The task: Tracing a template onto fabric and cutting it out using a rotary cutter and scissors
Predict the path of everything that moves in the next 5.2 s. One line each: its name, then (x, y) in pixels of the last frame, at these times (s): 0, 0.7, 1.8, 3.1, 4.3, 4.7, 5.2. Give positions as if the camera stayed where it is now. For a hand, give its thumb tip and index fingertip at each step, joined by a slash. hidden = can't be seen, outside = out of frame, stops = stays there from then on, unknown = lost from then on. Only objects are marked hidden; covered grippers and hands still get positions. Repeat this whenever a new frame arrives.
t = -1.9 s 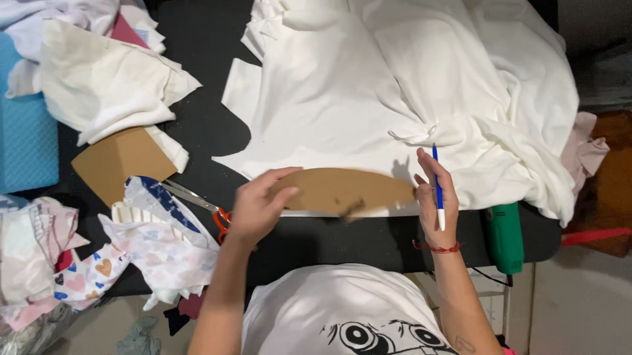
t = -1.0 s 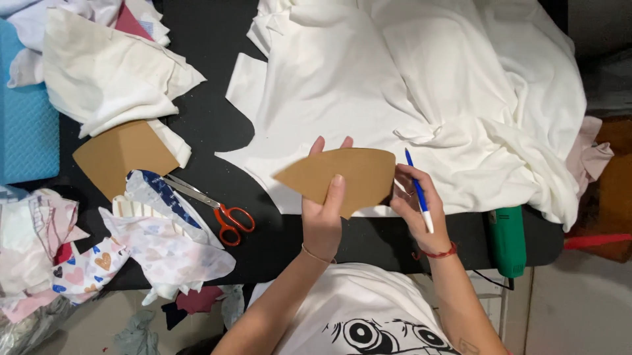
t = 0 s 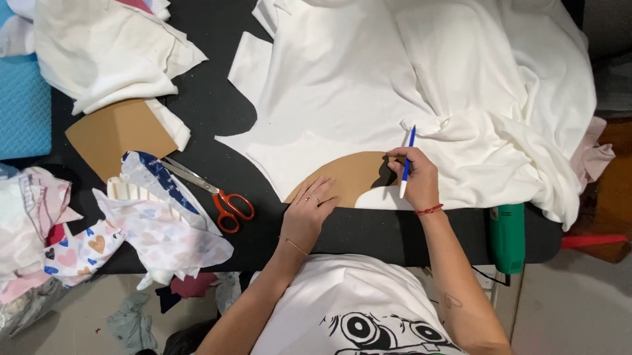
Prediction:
curved cardboard template with black cat logo: (344, 177) (353, 175) (352, 175) (349, 171) (349, 171) (349, 171) (363, 171)
blue and white pen: (408, 162) (429, 171) (430, 172) (366, 158) (417, 209) (378, 233) (440, 230)
left hand: (331, 204)/(335, 197) (328, 201)/(336, 197) (333, 204)/(342, 196) (335, 207)/(345, 198) (377, 178)/(405, 173) (385, 184)/(408, 174) (350, 199)/(365, 181)
right hand: (388, 163)/(389, 154) (410, 165)/(417, 157) (416, 161)/(415, 159) (349, 161)/(352, 159) (413, 196)/(417, 197) (369, 227)/(372, 227) (502, 233)/(520, 231)

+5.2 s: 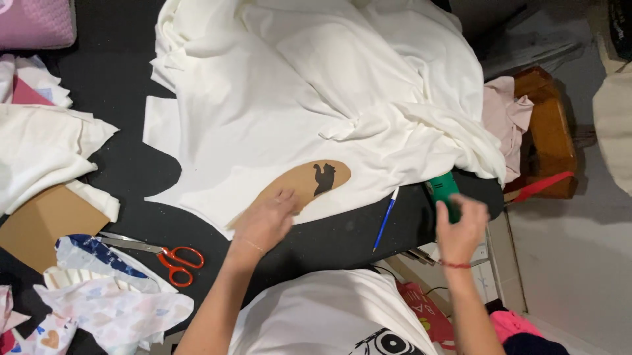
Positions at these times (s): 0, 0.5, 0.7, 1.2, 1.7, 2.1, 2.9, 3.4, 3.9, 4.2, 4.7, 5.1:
curved cardboard template with black cat logo: (294, 185) (133, 189) (135, 183) stops
green electric rotary cutter: (444, 191) (448, 203) (472, 238) (385, 276) (308, 270) (301, 262) (294, 228) (305, 212) (330, 206) (352, 212) (377, 203) (382, 193)
left hand: (288, 216)/(297, 194) (214, 223)/(210, 202) (267, 221)/(268, 220) (277, 234)/(282, 215) (270, 235)/(281, 219) (268, 234)/(277, 219) (268, 225)/(274, 215) (268, 225)/(275, 216) (268, 226)/(275, 216) (267, 231)/(272, 222) (270, 242)/(280, 233) (273, 248)/(279, 232)
right hand: (433, 203)/(447, 196) (443, 223)/(461, 196) (464, 251)/(471, 231) (378, 291)/(376, 274) (281, 284)/(314, 265) (277, 271)/(302, 263) (282, 219)/(294, 228) (299, 198)/(307, 210) (318, 198)/(327, 207) (337, 211)/(350, 212) (364, 214)/(373, 203) (369, 211)/(381, 189)

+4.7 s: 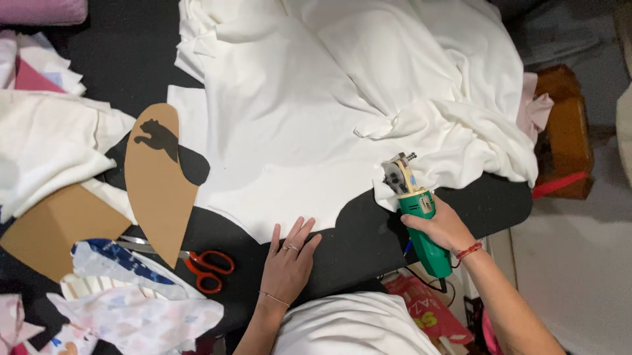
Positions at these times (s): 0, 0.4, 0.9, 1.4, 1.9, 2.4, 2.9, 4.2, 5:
green electric rotary cutter: (418, 207) (423, 197) (420, 169) (397, 152) (371, 146) (341, 152) (318, 160) (258, 235) hidden
pale heart-print fabric piece: (143, 318) (143, 318) (143, 318) (143, 318) (143, 318) (143, 318) (143, 318) (143, 318) (162, 305)
left hand: (308, 247)/(319, 238) (309, 252)/(318, 237) (311, 255)/(319, 234) (309, 254)/(314, 236) (305, 255)/(309, 239) (302, 254)/(306, 239) (301, 254)/(303, 240) (302, 256)/(302, 245) (98, 314)/(88, 308)
right hand: (404, 219)/(411, 207) (410, 216)/(419, 192) (416, 193)/(413, 161) (403, 177)/(388, 142) (381, 171)/(357, 135) (358, 170)/(331, 144) (342, 173)/(311, 151) (291, 238)/(262, 215) unknown

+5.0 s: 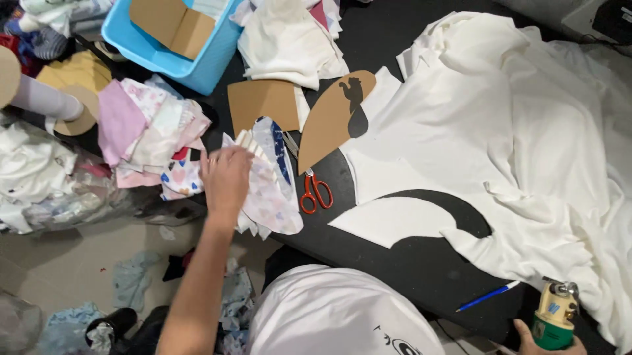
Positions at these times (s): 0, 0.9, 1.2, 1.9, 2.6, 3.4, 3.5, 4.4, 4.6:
curved white fabric piece: (392, 219) (392, 219) (392, 219) (392, 219) (392, 219) (393, 240) (396, 244) (283, 161) (111, 6)
pale heart-print fabric piece: (265, 195) (393, 216) (401, 201) (401, 201) (394, 219) (389, 251) (383, 252) hidden hidden
left hand: (249, 163)/(248, 156) (398, 242)/(391, 233) (387, 195)/(385, 193) (392, 196)/(392, 196) (359, 225)/(357, 230) (373, 224)/(399, 187) (375, 228)/(402, 202) (275, 150)/(279, 129) (107, 19)/(114, 5)

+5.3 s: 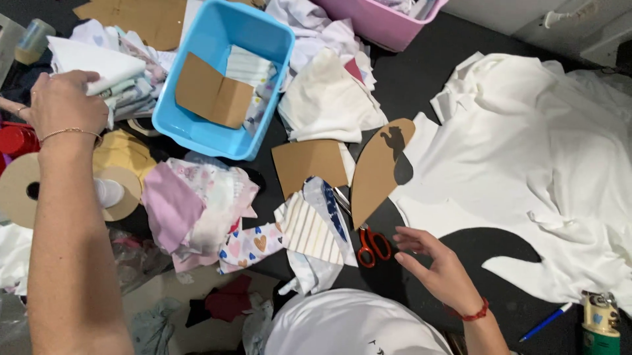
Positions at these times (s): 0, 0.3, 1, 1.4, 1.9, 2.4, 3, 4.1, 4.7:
orange-handled scissors: (362, 229) (362, 229) (362, 229) (362, 229) (367, 233) (439, 267) (541, 278) (451, 283) (435, 286)
large white fabric sheet: (528, 173) (528, 173) (528, 173) (528, 173) (535, 180) (535, 183) (556, 187) (560, 198) (560, 198)
curved white fabric piece: (99, 63) (108, 73) hidden hidden hidden hidden hidden hidden hidden
thin white fabric scrap: hidden hidden hidden hidden hidden hidden (485, 233) (436, 285) hidden
left hand: (88, 104)/(99, 77) (170, 121)/(181, 94) (417, 219)/(412, 200) (433, 226)/(428, 224) (452, 259)/(460, 246) (443, 246)/(453, 238) (459, 232)/(459, 224) (412, 306)/(420, 306) (82, 276)/(29, 293)
right hand: (399, 257)/(396, 231) (419, 274)/(413, 249) (539, 320)/(547, 316) (528, 301)/(534, 300) (368, 253)/(371, 228) (449, 294)/(426, 274) (548, 284)/(496, 276) (442, 299)/(435, 285) (438, 299)/(432, 275)

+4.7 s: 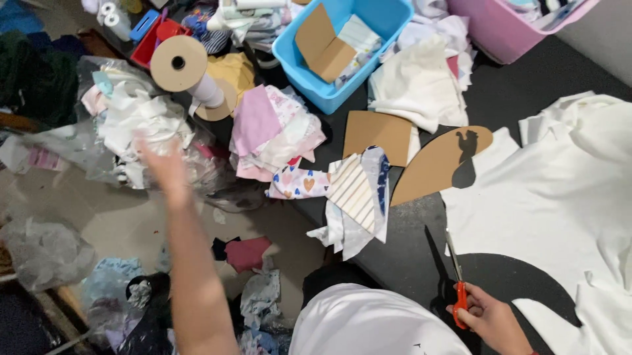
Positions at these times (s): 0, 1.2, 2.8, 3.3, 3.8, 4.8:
orange-handled scissors: (460, 283) (473, 299) stops
large white fabric sheet: (558, 212) outside outside outside outside outside
left hand: (178, 143)/(143, 136) (488, 217)/(476, 218) (417, 258)/(415, 248) outside (395, 231)/(404, 232) (472, 181)/(467, 179)
right hand: (454, 310)/(455, 287) (624, 349)/(615, 352) outside unknown

